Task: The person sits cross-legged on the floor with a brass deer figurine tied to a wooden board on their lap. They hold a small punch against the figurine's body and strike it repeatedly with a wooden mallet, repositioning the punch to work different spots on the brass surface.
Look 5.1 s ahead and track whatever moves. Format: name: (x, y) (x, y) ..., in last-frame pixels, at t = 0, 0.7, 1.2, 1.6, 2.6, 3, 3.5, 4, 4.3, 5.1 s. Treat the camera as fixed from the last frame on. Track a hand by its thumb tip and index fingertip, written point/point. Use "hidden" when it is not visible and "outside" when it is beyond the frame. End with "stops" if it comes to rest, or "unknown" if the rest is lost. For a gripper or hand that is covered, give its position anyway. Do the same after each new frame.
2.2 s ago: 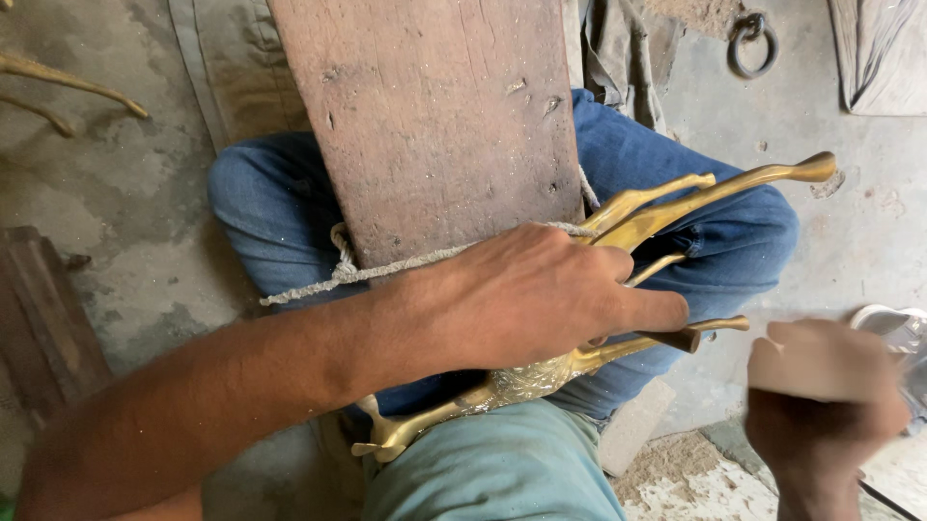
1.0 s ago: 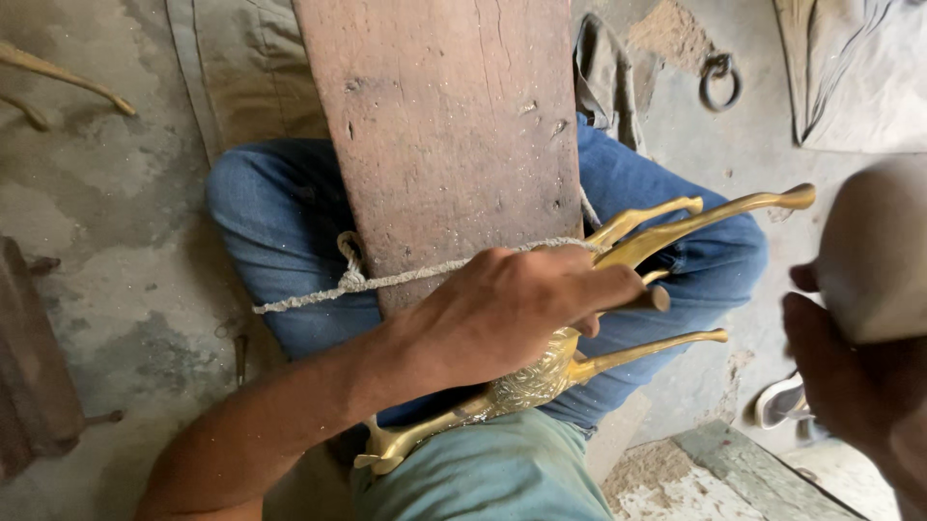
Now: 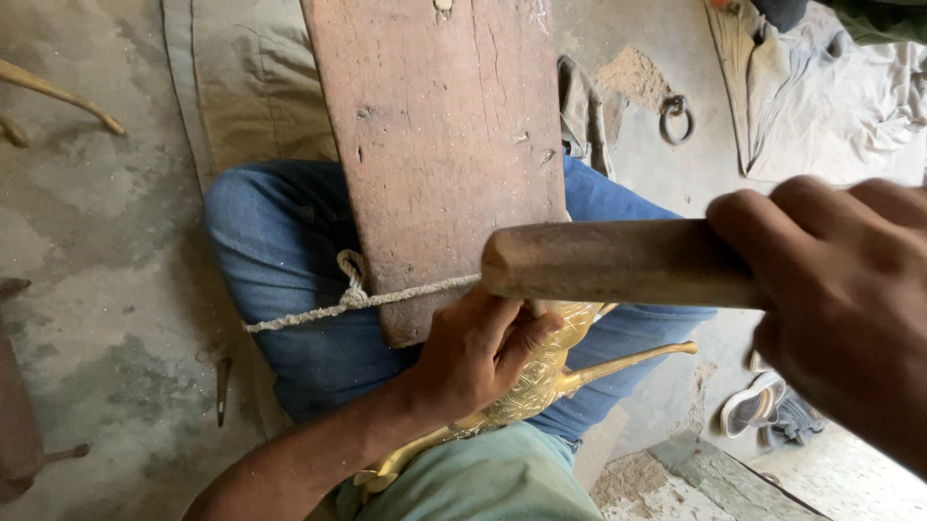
wooden mallet: (666, 263) (700, 303) (827, 345) (809, 382) (732, 320) (604, 250) (604, 271) (606, 325) (659, 344) (768, 345)
small metal punch: (536, 308) (586, 323) (624, 335) (631, 350) (536, 317) (504, 306) (500, 327) hidden hidden (589, 347)
left hand: (552, 326)/(535, 306) (566, 328)/(560, 294) (600, 350)/(628, 323) (601, 335)/(639, 322) (575, 340)/(600, 312) (529, 334)/(511, 314) (523, 337)/(510, 319) (511, 365)/(517, 342) (527, 355)/(520, 333) (566, 332)/(597, 331)
right hand: (754, 299)/(724, 224) (807, 356)/(790, 296) (787, 377)/(796, 352) (774, 367)/(780, 368) (787, 349)/(769, 318) (725, 292)/(694, 228) (694, 286)/(638, 215) (708, 335)/(644, 260) (761, 350)/(728, 273) (810, 332)/(819, 319)

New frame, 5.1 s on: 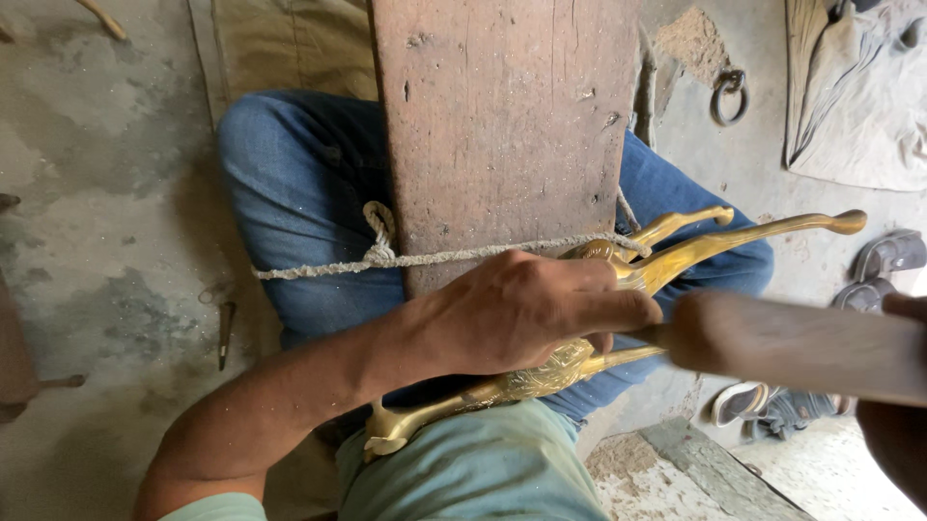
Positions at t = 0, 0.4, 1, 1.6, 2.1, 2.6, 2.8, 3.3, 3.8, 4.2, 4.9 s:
wooden mallet: (811, 347) (816, 332) (796, 227) (555, 242) (536, 254) (581, 330) (632, 323) (737, 319) (732, 345) (781, 295) (909, 245)
small metal punch: (646, 334) (642, 333) (597, 295) (506, 303) (504, 322) hidden hidden hidden hidden (558, 274) (674, 257)
left hand: (617, 314)/(662, 318) (606, 312)/(652, 314) (594, 328)/(609, 294) (543, 329)/(540, 310) (543, 332)/(545, 308) (544, 341)/(542, 312) (539, 328)/(537, 300) (566, 338)/(589, 309) (555, 335)/(559, 304) (586, 299)/(564, 243) (698, 281)/(673, 244)
right hand: (863, 339)/(874, 326) (862, 341)/(871, 312) (839, 297)/(829, 234) (644, 224)/(611, 180) (591, 245)/(572, 174) (700, 331)/(654, 249) (795, 364)/(761, 241) (855, 358)/(847, 270) (821, 398)/(826, 315) (741, 340)/(767, 326) (888, 298)/outside

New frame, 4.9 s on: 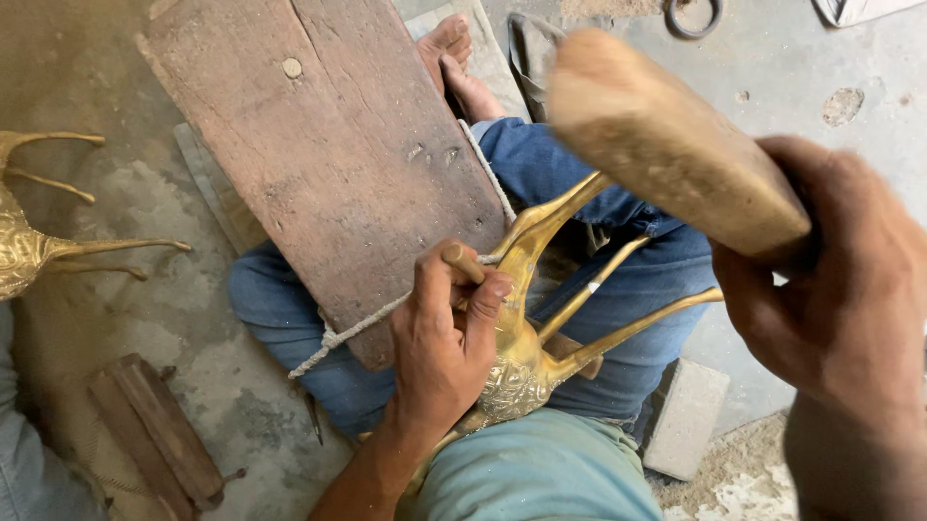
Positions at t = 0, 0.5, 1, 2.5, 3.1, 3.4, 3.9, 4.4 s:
wooden mallet: (688, 156) (663, 226) (684, 293) (593, 164) (650, 56) (596, 211) (581, 217) (594, 221)
small metal punch: (471, 268) (529, 270) (610, 285) (463, 278) (461, 281) hidden hidden hidden
left hand: (502, 280)/(473, 254) (537, 286)/(520, 262) (558, 294)/(602, 267) (485, 295)/(470, 265) (482, 294)/(472, 269) stops
right hand: (711, 217)/(757, 148) (767, 225)/(736, 175) (698, 328)/(718, 292) (690, 156)/(590, 76) (706, 175)/(710, 53) (720, 171)/(611, 141) (699, 190)/(622, 96) (733, 216)/(635, 130)

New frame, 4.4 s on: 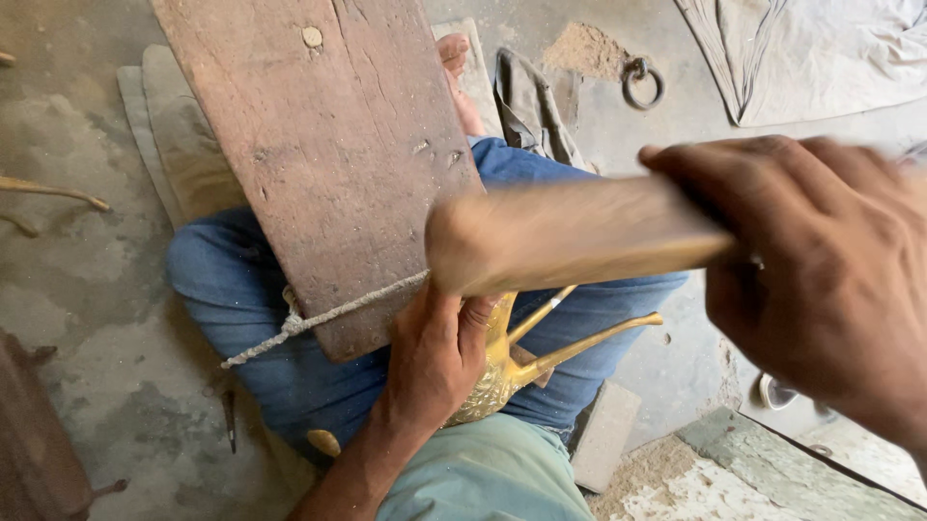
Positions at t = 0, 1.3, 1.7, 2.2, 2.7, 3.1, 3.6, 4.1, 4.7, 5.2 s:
wooden mallet: (616, 232) (624, 244) (581, 275) (611, 271) (600, 289) (591, 291) (588, 295) (587, 326) (680, 252) (690, 223)
left hand: (496, 291)/(485, 259) (486, 301)/(469, 282) (476, 307)/(463, 281) (467, 313)/(460, 293) (467, 312)/(460, 303) (465, 317)/(460, 302) (450, 324)/(448, 292) (454, 328)/(454, 299) (513, 299)/(512, 256) (512, 311)/(529, 264)
right hand: (725, 241)/(669, 161) (715, 241)/(671, 161) (681, 254)/(678, 141) (697, 265)/(666, 210) (688, 276)/(641, 210) (689, 278)/(635, 206) (664, 291)/(615, 205) (680, 332)/(642, 240) (700, 276)/(718, 234) (663, 273)/(671, 221)

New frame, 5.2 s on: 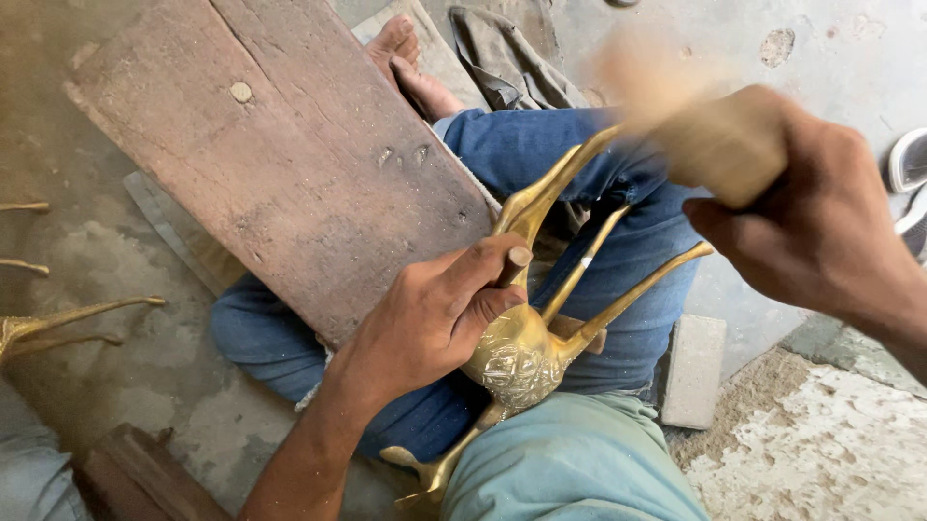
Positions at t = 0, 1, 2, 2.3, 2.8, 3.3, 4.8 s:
wooden mallet: (702, 130) (680, 193) (709, 170) (678, 200) (787, 130) (691, 209) (785, 154)
small metal punch: (511, 268) (509, 268) (503, 271) (508, 271) (501, 272) (497, 273) (479, 291)
left hand: (523, 298)/(524, 243) (511, 301)/(522, 245) (507, 301)/(512, 239) (508, 300)/(515, 244) (503, 300)/(513, 239) (500, 301)/(510, 240) (485, 319)/(494, 275)
right hand: (687, 200)/(679, 135) (710, 225)/(709, 169) (687, 226)/(685, 183) (711, 206)/(707, 168) (695, 209)/(706, 157) (742, 224)/(731, 180) (696, 216)/(707, 175)

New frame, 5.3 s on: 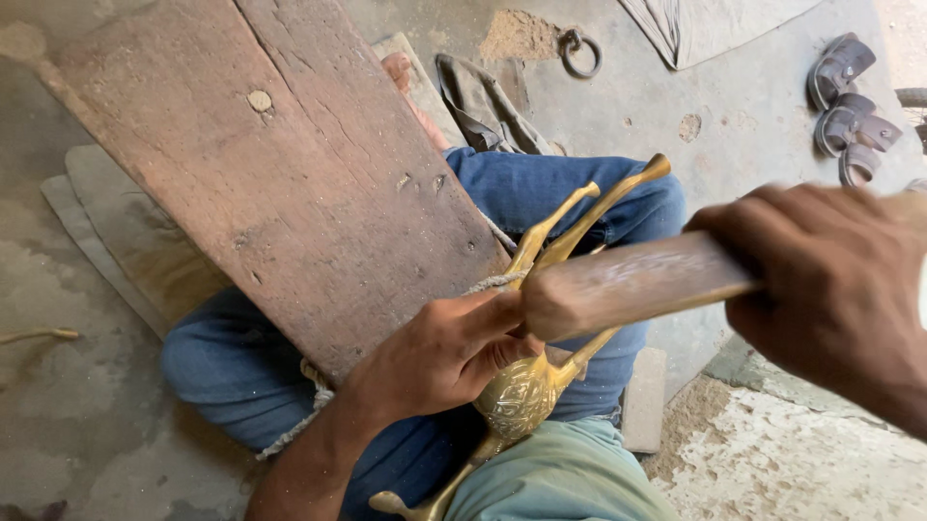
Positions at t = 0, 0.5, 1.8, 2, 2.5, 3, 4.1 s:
wooden mallet: (674, 275) (715, 259) (684, 308) (681, 307) (672, 295) (675, 295) (703, 195)
small metal punch: (519, 331) (528, 324) (510, 345) hidden hidden hidden (454, 342)
left hand: (535, 349)/(557, 297) (537, 351)/(548, 310) (530, 370)/(546, 313) (524, 368)/(538, 321) (521, 374)/(542, 330) (524, 376)/(543, 336) (493, 364)/(466, 330)
right hand: (737, 276)/(714, 234) (715, 276)/(727, 222) (768, 320)/(748, 269) (759, 314)/(727, 267) (731, 303)/(702, 247) (727, 301)/(717, 251) (650, 311)/(691, 237)

